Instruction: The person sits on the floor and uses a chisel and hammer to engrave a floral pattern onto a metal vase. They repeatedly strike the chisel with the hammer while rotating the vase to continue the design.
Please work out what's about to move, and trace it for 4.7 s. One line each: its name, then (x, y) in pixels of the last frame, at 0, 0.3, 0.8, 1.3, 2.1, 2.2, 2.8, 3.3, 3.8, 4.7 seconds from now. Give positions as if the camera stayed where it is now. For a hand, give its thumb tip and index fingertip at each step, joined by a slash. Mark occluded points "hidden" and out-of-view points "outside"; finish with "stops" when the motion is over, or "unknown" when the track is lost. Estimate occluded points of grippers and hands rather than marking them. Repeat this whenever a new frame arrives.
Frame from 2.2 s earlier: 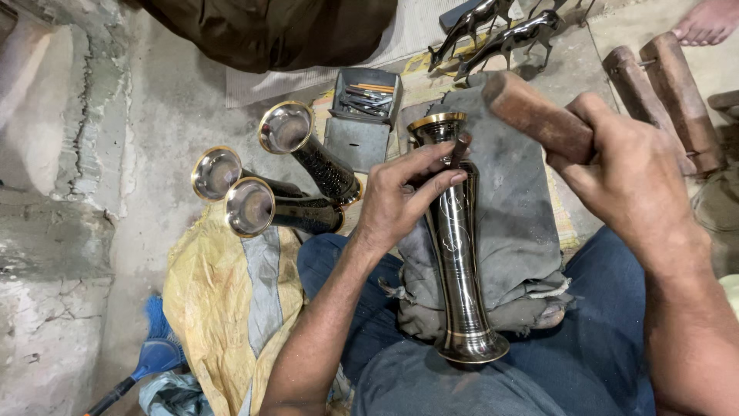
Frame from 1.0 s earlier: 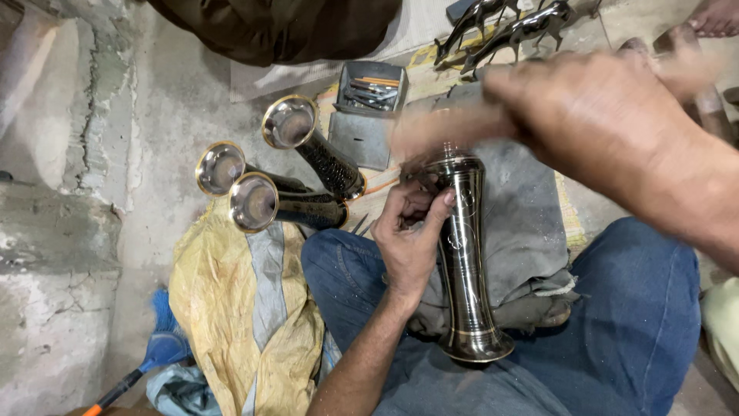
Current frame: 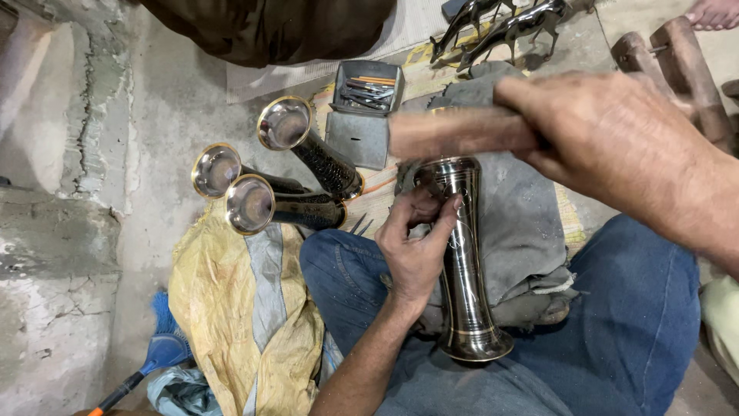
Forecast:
wooden mallet stick: (520, 127) (561, 129) (495, 153) (488, 154) (515, 155) (517, 158) (536, 131) (573, 122) (551, 130) (581, 199)
small metal chisel: (425, 199) (430, 216) (397, 190) (400, 189) (402, 207) (417, 202) (428, 199) (424, 212) (447, 179) (497, 189)
left hand: (454, 206)/(433, 193) (458, 211)/(437, 197) (408, 200)/(411, 199) (408, 200)/(414, 195) (421, 211)/(413, 194) (443, 213)/(422, 184) (450, 201)/(430, 185) (450, 198)/(426, 193) (464, 196)/(445, 163) (497, 209)/(502, 172)
right hand: (519, 148)/(530, 115) (535, 141)/(518, 110) (472, 200)/(496, 134) (469, 207)/(486, 149) (496, 193)/(515, 156) (508, 193)/(526, 154) (527, 138)/(525, 96) (544, 127)/(529, 101) (558, 147)/(578, 131) (566, 214)/(581, 190)

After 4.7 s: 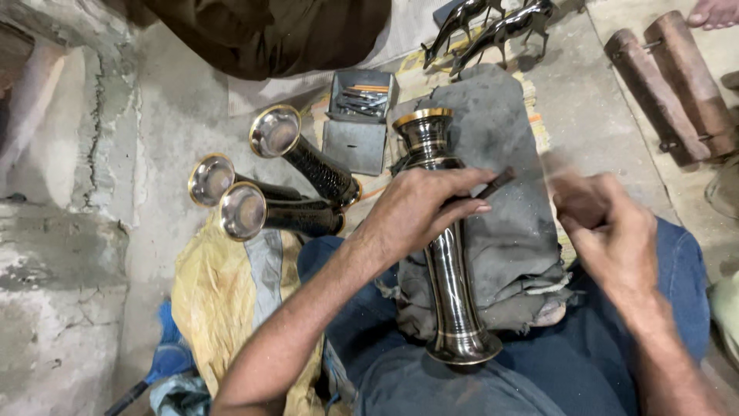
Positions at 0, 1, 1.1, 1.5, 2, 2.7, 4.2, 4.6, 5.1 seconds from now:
wooden mallet stick: (577, 199) (568, 265) (551, 302) (521, 349) (504, 225) (489, 131) (562, 203) (574, 237) (598, 279)
small metal chisel: (487, 190) (502, 232) (464, 195) (409, 187) (407, 209) (409, 221) (489, 207) (503, 230) (506, 260)
left hand: (488, 210)/(492, 173) (477, 246)/(507, 225) (460, 223)/(472, 192) (426, 198)/(413, 173) (434, 213)/(414, 201) (431, 214)/(410, 214) (484, 232)/(497, 200) (485, 248)/(511, 232) (464, 251)/(508, 247)
right hand: (563, 214)/(577, 190) (557, 241)/(571, 240) (531, 289)/(542, 269) (507, 374)/(466, 352) (500, 251)/(500, 224) (479, 139)/(455, 113) (571, 209)/(590, 201) (574, 218)/(593, 220) (570, 222)/(594, 228)

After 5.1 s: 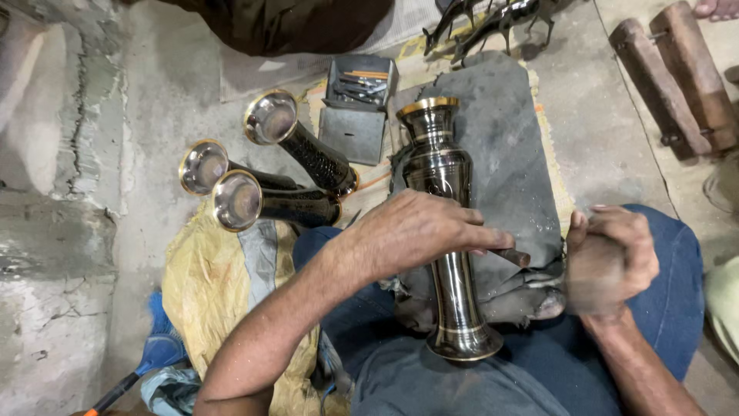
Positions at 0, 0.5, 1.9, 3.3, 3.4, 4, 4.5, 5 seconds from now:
wooden mallet stick: (597, 273) (521, 172) (563, 153) (624, 208) (574, 220) (537, 176) (568, 139) (537, 165)
small metal chisel: (506, 253) (419, 202) (433, 210) (519, 217) (516, 219) (423, 206) (415, 228) (421, 234)
left hand: (464, 243)/(508, 240) (440, 212)/(419, 192) (462, 212)/(445, 189) (507, 236)/(525, 207) (498, 238)/(519, 211) (442, 217)/(424, 194) (441, 220)/(419, 218) (449, 222)/(430, 221)
right hand: (571, 214)/(596, 221) (545, 180)/(535, 145) (578, 162)/(581, 131) (575, 218)/(594, 213) (571, 223)/(594, 216) (550, 196)/(542, 146) (550, 153)/(508, 125) (536, 173)/(512, 131)

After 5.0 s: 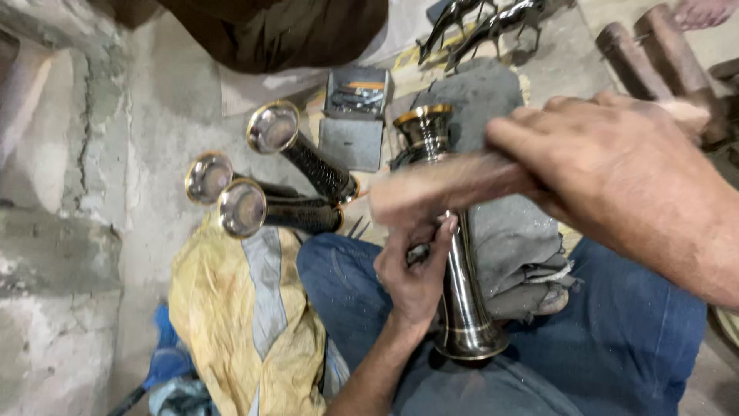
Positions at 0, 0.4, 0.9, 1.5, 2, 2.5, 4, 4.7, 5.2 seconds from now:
wooden mallet stick: (531, 162) (544, 150) (546, 178) (566, 207) (604, 207) (535, 166) (549, 175) (602, 216) (542, 170)
small metal chisel: (423, 235) (437, 213) (453, 209) (506, 208) (513, 215) (431, 219) (485, 202) (511, 226) (437, 220)
left hand: (449, 222)/(431, 221) (457, 222)/(437, 201) (473, 222)/(458, 186) (502, 234)/(506, 200) (507, 242)/(521, 210) (448, 228)/(429, 205) (487, 228)/(480, 198) (500, 253)/(517, 218) (454, 236)/(437, 208)
right hand: (531, 170)/(506, 130) (556, 165)/(560, 135) (561, 181)/(569, 160) (558, 217)/(570, 211) (569, 215)/(584, 213) (538, 181)/(537, 142) (556, 205)/(564, 182) (569, 217)/(584, 217) (540, 189)/(544, 157)

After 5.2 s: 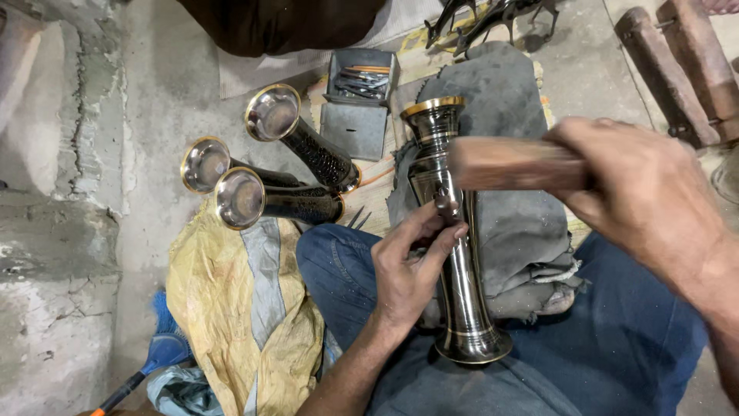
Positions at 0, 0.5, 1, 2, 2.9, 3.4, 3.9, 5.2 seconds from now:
wooden mallet stick: (554, 165) (577, 138) (560, 159) (586, 247) (644, 215) (559, 164) (526, 146) (615, 254)
small metal chisel: (442, 215) (429, 233) (470, 212) (524, 247) (500, 209) (451, 217) (446, 216) (539, 256)
dark metal vase with brass rim: (455, 231) (454, 231) (455, 231) (455, 230) (458, 219) (460, 216) (461, 217) (465, 221)
left hand: (459, 232)/(443, 202) (454, 232)/(434, 220) (476, 237)/(463, 203) (509, 271)/(533, 242) (494, 241)/(498, 208) (464, 233)/(445, 199) (466, 236)/(442, 212) (515, 269)/(544, 256)
right hand: (551, 186)/(557, 152) (529, 161)/(523, 128) (572, 184)/(574, 157) (575, 224)/(598, 231) (605, 209)/(629, 203) (562, 165)/(562, 139) (525, 166)/(515, 136) (615, 233)/(633, 243)

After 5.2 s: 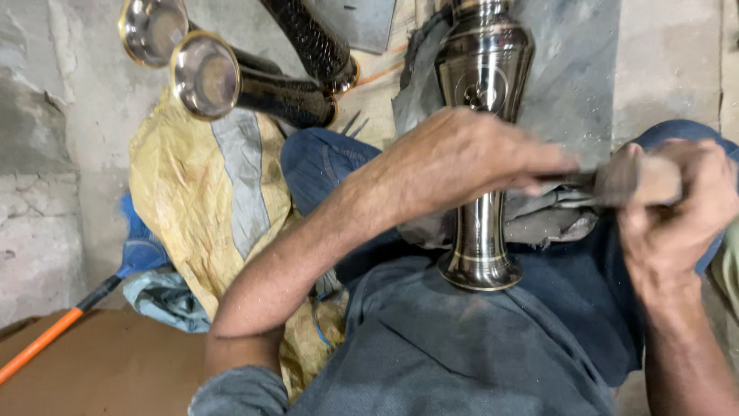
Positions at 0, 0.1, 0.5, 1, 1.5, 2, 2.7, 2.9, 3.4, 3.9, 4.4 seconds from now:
wooden mallet stick: (639, 181) (700, 193) (673, 87) (573, 23) (622, 93) (668, 160) (623, 239) (547, 309) (574, 220) (696, 49) (612, 54)
small metal chisel: (560, 178) (567, 185) (487, 118) (453, 132) (481, 137) (529, 164) (493, 165) (375, 103) (521, 100) (532, 112) (453, 134)
dark metal vase with brass rim: (482, 133) (482, 134) (482, 133) (483, 129) (481, 131) (481, 130) (481, 127) (474, 134) (478, 111) (472, 115) (476, 117)
left hand: (530, 191)/(564, 179) (526, 194)/(566, 176) (482, 156)/(486, 109) (472, 155)/(458, 122) (489, 168)/(490, 124) (501, 190)/(526, 158) (481, 193)/(509, 171) (393, 115)/(385, 86) (515, 136)/(515, 79) (512, 150)/(523, 103) (486, 140)/(465, 104)
right hand: (646, 158)/(662, 170) (655, 158)/(663, 167) (631, 98)/(659, 79) (557, 48)/outside (634, 110)/(643, 69) (657, 158)/(668, 165) (604, 221)/(616, 204) (534, 293)/(535, 270) (558, 228)/(566, 208) (632, 102)/(663, 69) (609, 72)/(640, 21)

